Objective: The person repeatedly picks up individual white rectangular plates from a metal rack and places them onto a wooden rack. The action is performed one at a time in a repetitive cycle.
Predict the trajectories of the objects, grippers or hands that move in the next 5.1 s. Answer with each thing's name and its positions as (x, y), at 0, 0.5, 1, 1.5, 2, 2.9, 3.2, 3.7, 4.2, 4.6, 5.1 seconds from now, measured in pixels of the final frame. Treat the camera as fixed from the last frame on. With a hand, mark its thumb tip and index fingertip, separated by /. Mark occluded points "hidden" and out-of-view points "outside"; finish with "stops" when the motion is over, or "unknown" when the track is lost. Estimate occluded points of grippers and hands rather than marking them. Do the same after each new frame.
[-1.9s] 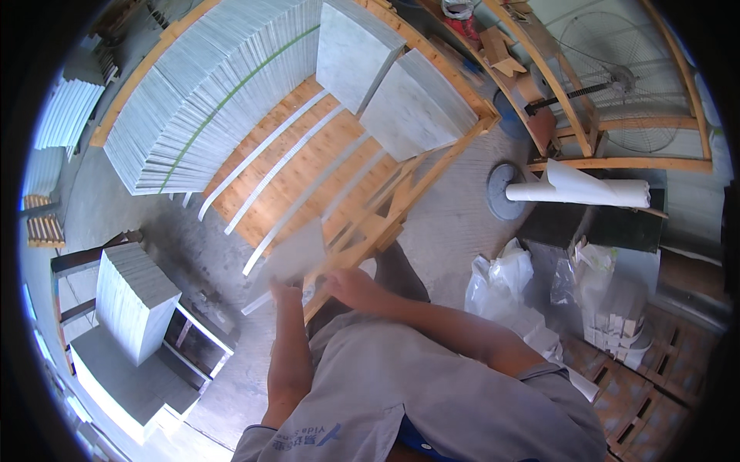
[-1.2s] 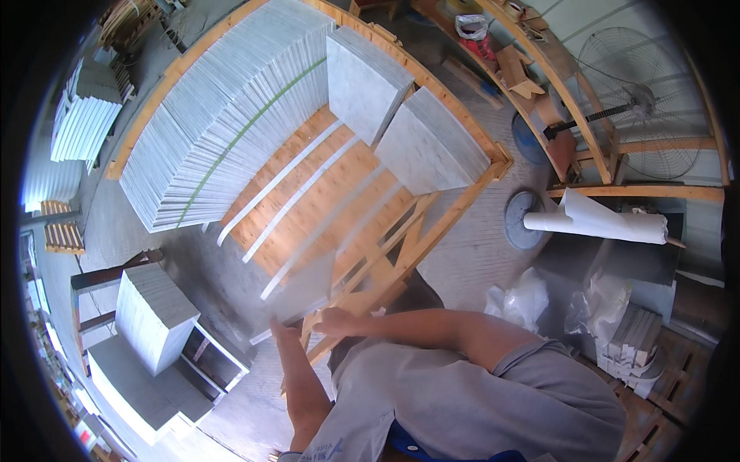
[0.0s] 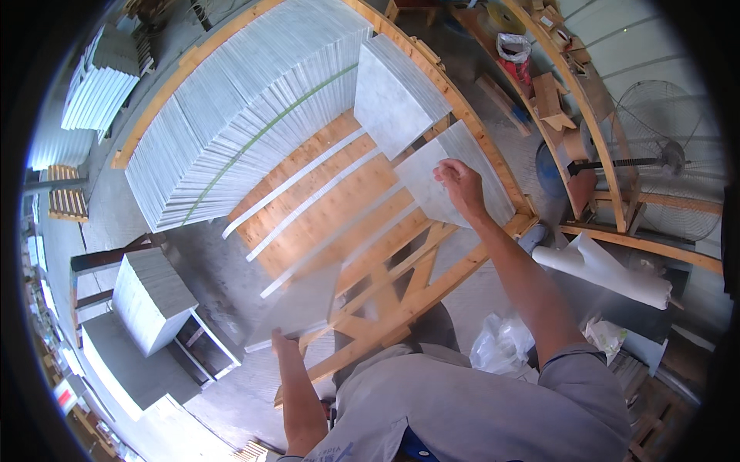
white rectangular marble plate: (301, 306) (299, 299) (300, 269) (326, 190) (339, 149) (338, 145) (337, 134) (344, 133) (374, 111) (377, 106) (383, 114)
left hand: (278, 326)/(279, 328) (284, 318)/(281, 319) (291, 281)/(289, 283) (317, 188)/(314, 191) (339, 138)/(337, 145) (335, 121)/(333, 127) (337, 103)/(332, 112) (333, 93)/(329, 112) (373, 67)/(368, 87) (395, 76)/(376, 86) (382, 101)/(365, 106)
right hand: (446, 165)/(443, 164) (425, 192)/(426, 192) (338, 284)/(330, 293) (365, 210)/(358, 223) (378, 169)/(366, 180) (370, 157)/(361, 167) (372, 148)/(363, 154) (384, 184)/(369, 192) (426, 245)/(426, 245) (434, 265)/(436, 258) (436, 260)/(439, 257)

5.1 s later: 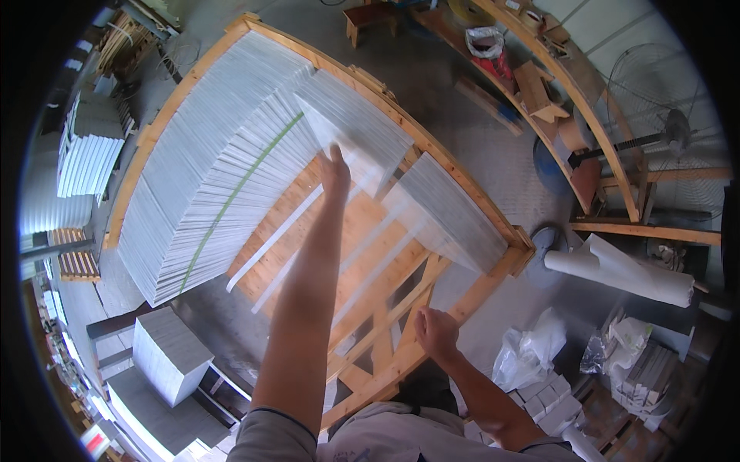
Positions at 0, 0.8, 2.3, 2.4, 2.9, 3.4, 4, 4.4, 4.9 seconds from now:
left hand: (337, 148)/(324, 154) (304, 374)/(305, 372) outside outside outside outside (217, 450)/(220, 448) (197, 430)/(201, 429) (174, 402)/(179, 401)
right hand: (420, 316)/(423, 312) (428, 297)/(433, 294) (292, 384)/(297, 381) (284, 391)/(289, 388) (257, 396)/(260, 394) (230, 401)/(234, 398) (231, 415)/(237, 413) (202, 386)/(208, 384) (188, 368)/(194, 361)

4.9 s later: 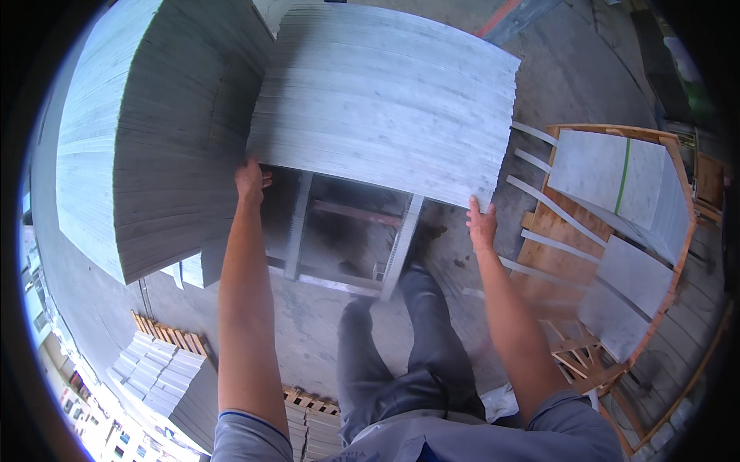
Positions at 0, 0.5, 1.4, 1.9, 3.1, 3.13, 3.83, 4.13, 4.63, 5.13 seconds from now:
white rectangular marble plate: (368, 185) (367, 197) (364, 226) (399, 315) (467, 343) (471, 341) (487, 297) (495, 298) (538, 316) (556, 330)
left hand: (256, 153)/(256, 157) (256, 160)/(249, 165) (262, 235)/(263, 235) (296, 331)/(300, 326) (376, 370)/(381, 362) (383, 366)/(386, 357) (442, 296)/(436, 295) (468, 305)/(458, 303) (541, 337)/(538, 340) (556, 324)/(552, 320)
right hand: (472, 198)/(479, 202) (474, 212)/(479, 217) (420, 244)/(419, 241) (453, 334)/(452, 325) (506, 358)/(504, 352) (510, 355)/(508, 350) (523, 311)/(518, 307) (522, 307)/(517, 306) (536, 330)/(533, 326) (590, 354)/(579, 351)

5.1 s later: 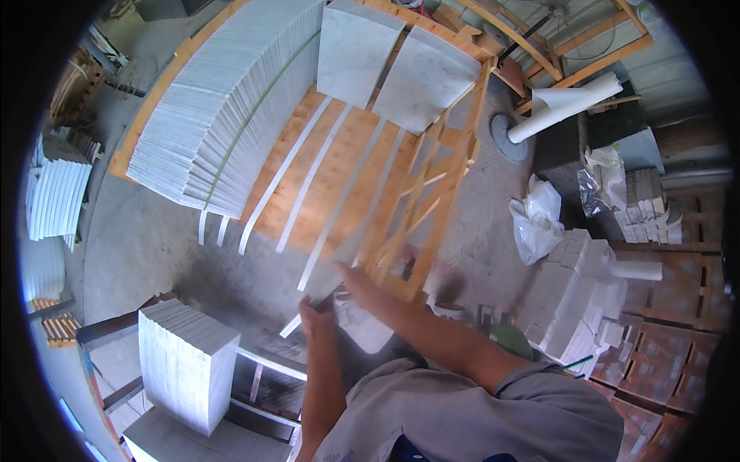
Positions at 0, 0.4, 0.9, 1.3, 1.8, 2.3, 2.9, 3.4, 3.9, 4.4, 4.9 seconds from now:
white rectangular marble plate: (330, 277) (337, 247) (353, 229) (372, 233) (373, 231) (372, 228) (374, 217) (374, 209) (393, 146) (408, 97) (412, 86)
left hand: (307, 296)/(313, 287) (326, 257)/(323, 255) (348, 223)/(347, 223) (366, 231)/(367, 231) (369, 238)/(368, 243) (362, 244)/(364, 245) (362, 243)/(361, 246) (361, 237)/(356, 244) (397, 155)/(391, 165) (410, 106)/(405, 113) (418, 94)/(413, 100)
right hand: (338, 262)/(336, 274) (468, 289)/(460, 294) (501, 254)/(494, 256) (491, 192)/(483, 201) (455, 167)/(456, 177) (426, 194)/(420, 187) (400, 192)/(402, 203) (395, 195)/(394, 200) (469, 146)/(464, 155) (439, 120)/(435, 112) (440, 109)/(439, 103)

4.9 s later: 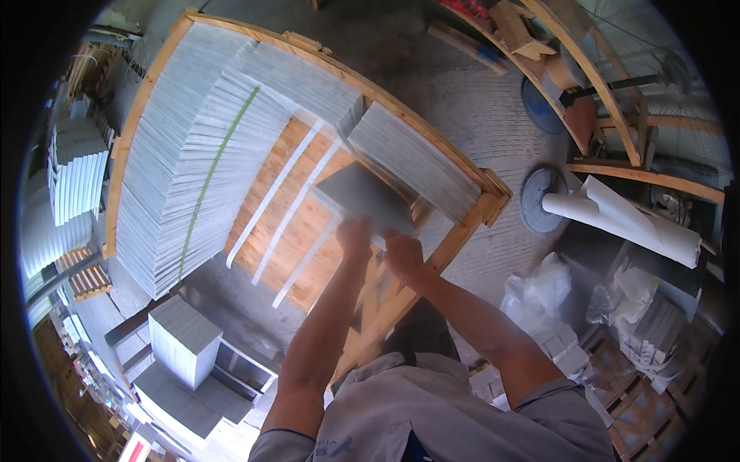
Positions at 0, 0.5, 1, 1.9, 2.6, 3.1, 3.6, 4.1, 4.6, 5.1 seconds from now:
white rectangular marble plate: (364, 200) (366, 194) (372, 204) (376, 202) (379, 200) (394, 189) (409, 194) (393, 182) stops
left hand: (366, 218)/(363, 218) (371, 206)/(369, 211) (359, 202)/(361, 206) (370, 200)/(370, 202) (370, 194)/(372, 199) (373, 165)/(383, 174) (387, 167)/(388, 173) (393, 162)/(383, 170) (349, 275)/(346, 272) (267, 385)/(266, 381)
right hand: (388, 249)/(391, 240) (397, 236)/(398, 229) (397, 235)/(376, 237) (408, 231)/(400, 227) (408, 228)/(397, 226) (418, 203)/(415, 196) (422, 231)/(422, 220) (430, 242)/(429, 238) (442, 223)/(444, 218) (440, 207)/(445, 205)

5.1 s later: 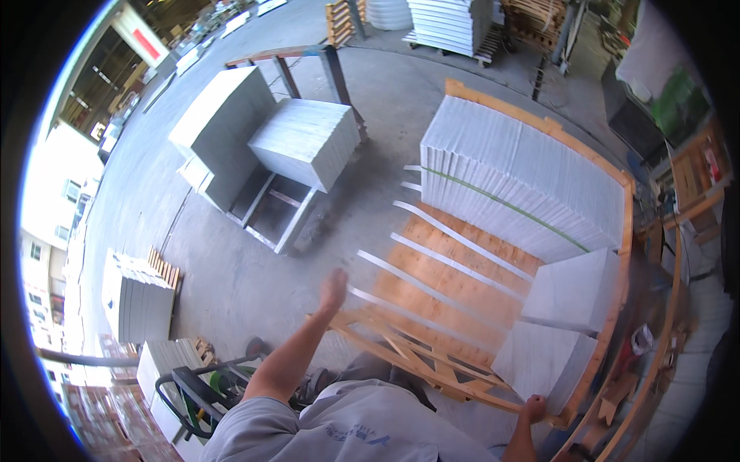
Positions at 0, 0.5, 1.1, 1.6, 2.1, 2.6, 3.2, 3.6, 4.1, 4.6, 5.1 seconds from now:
left hand: (343, 276)/(340, 272) (289, 362)/(290, 368) (263, 352)/(267, 354) (243, 343)/(248, 346) (219, 304)/(224, 308) (207, 248)/(212, 253) (217, 197)/(220, 201) (222, 194)/(225, 199) (249, 158)/(249, 164) (255, 145)/(257, 150) (256, 145)/(255, 152)
right hand: (538, 396)/(536, 398) (541, 389)/(541, 389) (400, 327)/(405, 323) (371, 303)/(375, 304) (342, 268)/(346, 272) (285, 234)/(288, 238) (268, 249)/(268, 252) (295, 207)/(295, 212) (321, 174)/(330, 181) (313, 164)/(326, 174) (316, 167)/(326, 175)

